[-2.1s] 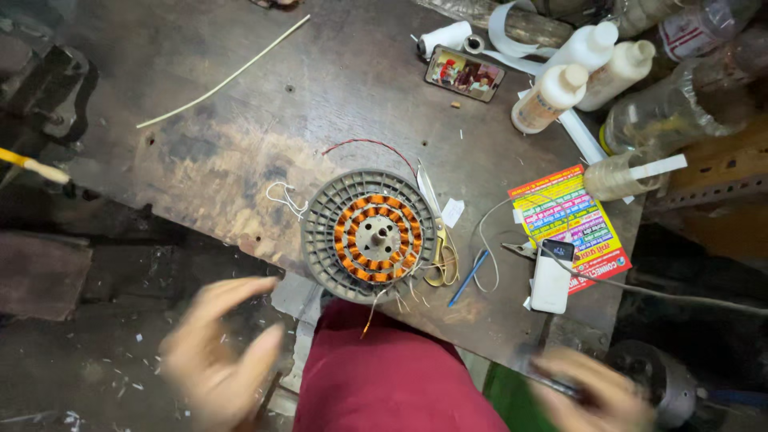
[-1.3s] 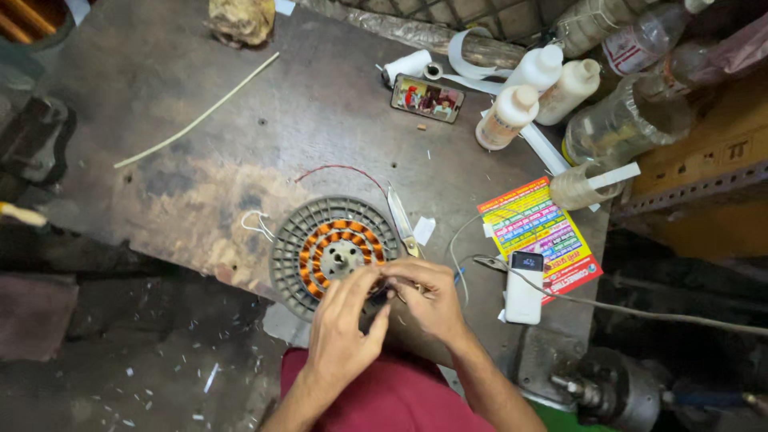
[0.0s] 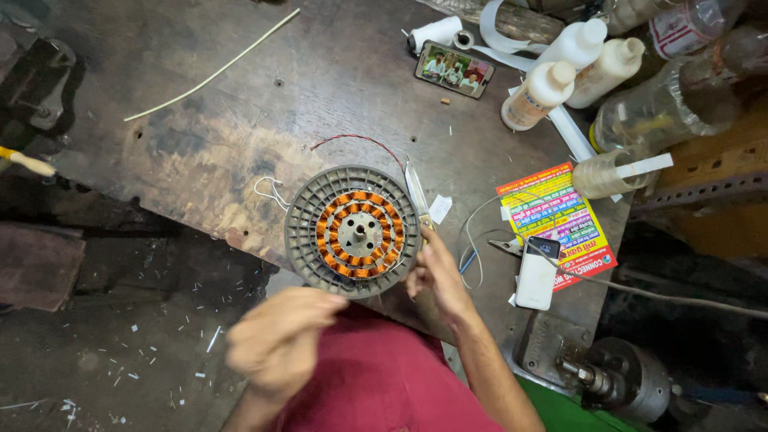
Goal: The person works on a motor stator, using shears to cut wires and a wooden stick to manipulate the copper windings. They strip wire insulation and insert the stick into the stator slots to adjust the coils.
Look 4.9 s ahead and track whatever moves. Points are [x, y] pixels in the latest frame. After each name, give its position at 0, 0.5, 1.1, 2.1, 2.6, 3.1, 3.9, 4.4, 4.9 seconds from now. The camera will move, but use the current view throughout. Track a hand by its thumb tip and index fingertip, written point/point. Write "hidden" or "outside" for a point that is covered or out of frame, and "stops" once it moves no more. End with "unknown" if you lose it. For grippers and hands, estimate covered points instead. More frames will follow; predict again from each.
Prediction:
copper-wound stator on grey spool: [355, 232] [347, 229] [336, 217] [343, 222] stops
red and black twisted wire: [359, 137] [359, 137] [359, 137] hidden hidden [311, 319] [393, 339] [426, 359] [365, 233]
left hand: [319, 309]/[323, 305] [296, 236]/[277, 210] [278, 264]/[293, 243] [343, 289]/[342, 273] [335, 303]/[332, 296] [256, 302]/[265, 294] [377, 355]/[380, 316] [394, 355]/[405, 339] [337, 231]/[347, 220]
right hand: [425, 248]/[416, 229] [401, 255]/[394, 232] [380, 281]/[376, 254] [366, 296]/[360, 275] [358, 295]/[354, 286] [408, 336]/[396, 345] [415, 323]/[418, 318] [424, 347]/[411, 317] [404, 240]/[376, 222]

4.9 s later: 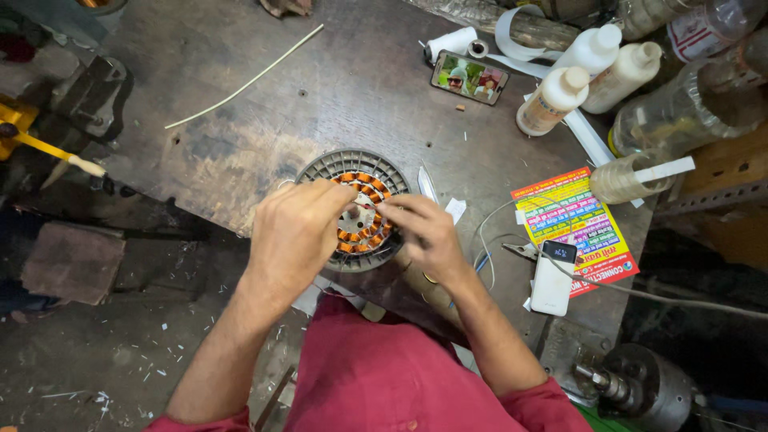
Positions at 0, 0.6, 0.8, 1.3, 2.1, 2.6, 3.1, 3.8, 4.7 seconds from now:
brass-handled shears: [427, 186] [427, 186] [427, 186] [427, 186] [427, 186] [427, 186] [429, 207] [464, 239] [136, 367]
red and black twisted wire: [366, 205] [375, 210] [374, 286] [332, 299] [256, 271] [275, 268] [242, 245] [232, 245] [218, 285]
left hand: [341, 204]/[351, 193] [348, 206]/[355, 196] [353, 210]/[359, 195] [354, 210]/[360, 196] [272, 304]/[286, 280] [305, 294]/[316, 276] [274, 298]/[278, 286] [243, 306]/[246, 281] [222, 359]/[237, 336]
right hand: [408, 225]/[380, 204] [378, 241]/[361, 214] [380, 240]/[363, 214] [405, 249]/[370, 221] [299, 302]/[292, 261] [328, 314]/[324, 274] [431, 280]/[430, 263] [516, 282]/[490, 278] [293, 311]/[313, 333]

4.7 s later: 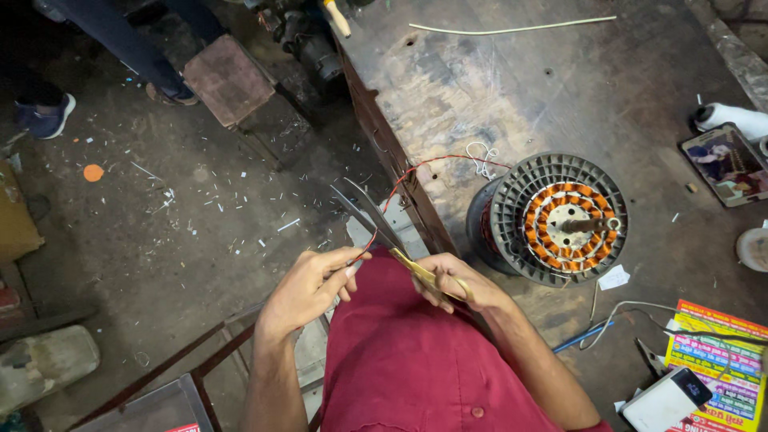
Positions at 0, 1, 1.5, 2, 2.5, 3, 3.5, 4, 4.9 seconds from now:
brass-handled shears: [402, 256] [693, 343] outside [746, 379] [705, 383] [707, 401] [706, 392] [701, 391] [694, 389]
red and black twisted wire: [386, 206] [502, 325] [560, 369] [557, 359] [575, 301] [580, 311] [563, 311] stops
left hand: [350, 268]/[368, 257] [472, 321]/[488, 322] [539, 362]/[543, 365] [546, 356]/[543, 361] [564, 313]/[563, 308] [589, 323]/[576, 311] [579, 326]/[571, 318] [577, 333]/[572, 325] [575, 330]/[564, 322]
right hand: [443, 272]/[426, 296] [523, 335]/[530, 321] [583, 374]/[589, 366] [574, 362]/[586, 347] [580, 402]/[576, 396] [555, 419]/[571, 404] [549, 410]/[578, 402] [554, 396]/[585, 402] [550, 393]/[579, 407]

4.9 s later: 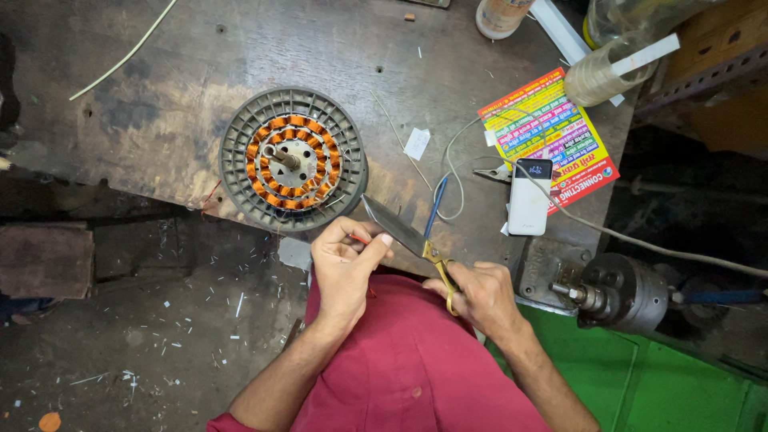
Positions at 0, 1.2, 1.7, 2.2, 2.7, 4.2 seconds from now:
brass-handled shears: [427, 251] [450, 255] [444, 259] [435, 252] [434, 254] [447, 249]
red and black twisted wire: [364, 240] [424, 224] [418, 229] [408, 225] [409, 215] [394, 172]
left hand: [385, 239]/[368, 243] [411, 233]/[417, 225] [406, 237]/[407, 231] [394, 244]/[401, 233] [396, 238]/[388, 239] [398, 188]/[412, 195]
right hand: [424, 293]/[454, 281] [455, 323]/[470, 276] [444, 310]/[462, 280] [432, 289]/[461, 280] [434, 313]/[454, 275] [443, 276]/[444, 264]

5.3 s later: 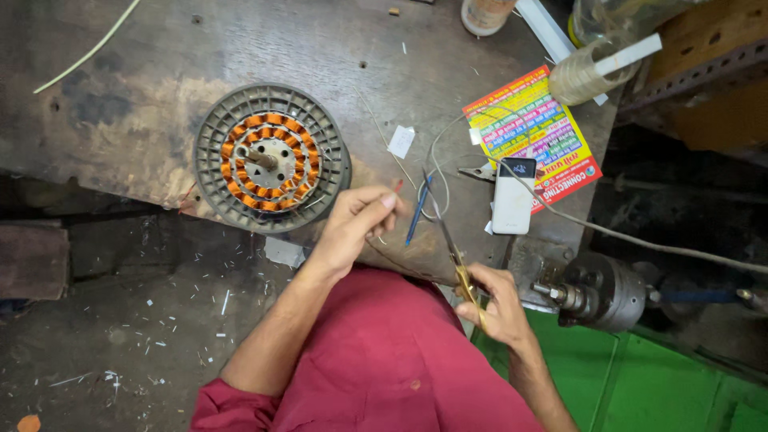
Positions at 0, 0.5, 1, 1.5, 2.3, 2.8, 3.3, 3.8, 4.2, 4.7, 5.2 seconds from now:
brass-handled shears: [455, 256] [436, 253] [432, 256] [432, 253] [431, 245] [434, 243] [452, 251] [438, 251] [435, 251] [430, 253] [409, 251]
red and black twisted wire: [382, 234] [391, 218] [390, 213] [387, 219] [382, 221] [389, 218] [394, 214] [404, 222] [412, 224] [406, 221] [359, 232]
left hand: [388, 198]/[401, 215] [399, 219]/[406, 227] [395, 215]/[386, 207] [396, 224]/[392, 213] [396, 226]/[391, 215] [398, 223]/[391, 215] [401, 222]/[404, 210] [405, 229]/[409, 223] [403, 237]/[412, 224] [396, 234]/[398, 233] [357, 252]/[359, 249]
right hand: [455, 311]/[458, 285] [434, 304]/[447, 274] [426, 300]/[440, 273] [423, 304]/[450, 278] [421, 284]/[450, 271] [423, 281]/[452, 276] [444, 310]/[461, 271] [434, 313]/[451, 271] [426, 296]/[453, 276] [429, 305]/[448, 274] [415, 288]/[433, 270]

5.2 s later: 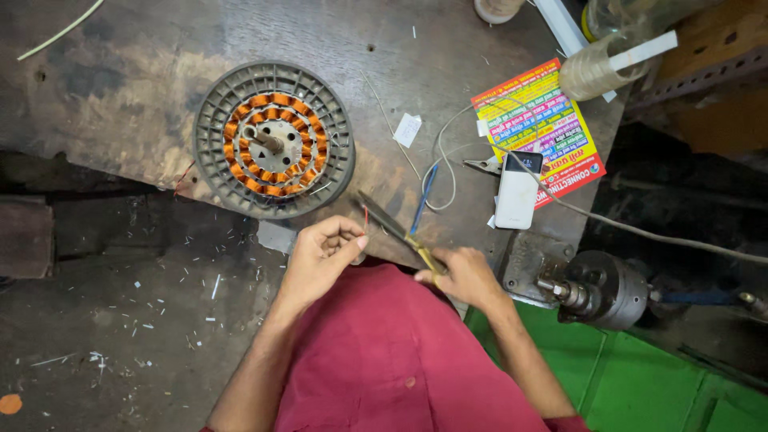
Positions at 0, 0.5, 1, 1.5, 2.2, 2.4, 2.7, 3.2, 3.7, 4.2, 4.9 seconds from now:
brass-handled shears: [412, 242] [430, 188] stops
red and black twisted wire: [365, 221] [383, 229] [381, 258] [380, 297] [214, 283] [378, 261] [386, 263] [373, 266] [387, 269] [396, 268] [397, 275]
left hand: [362, 242]/[364, 238] [380, 252]/[380, 251] [389, 274]/[381, 274] [370, 305]/[360, 299] [314, 254]/[317, 250] [372, 259]/[375, 255] [379, 266]/[380, 264] [354, 272]/[366, 262] [380, 271]/[384, 273] [387, 270]/[392, 272] [388, 280]/[392, 276]
right hand: [416, 280]/[434, 262] [438, 236]/[446, 215] [391, 285]/[395, 268] [401, 301]/[411, 299] [405, 282]/[411, 281] [382, 278]/[377, 266] [392, 268]/[391, 242] [393, 275]/[394, 262] [393, 274]/[392, 262] [404, 272]/[403, 267] [403, 280]/[405, 275]

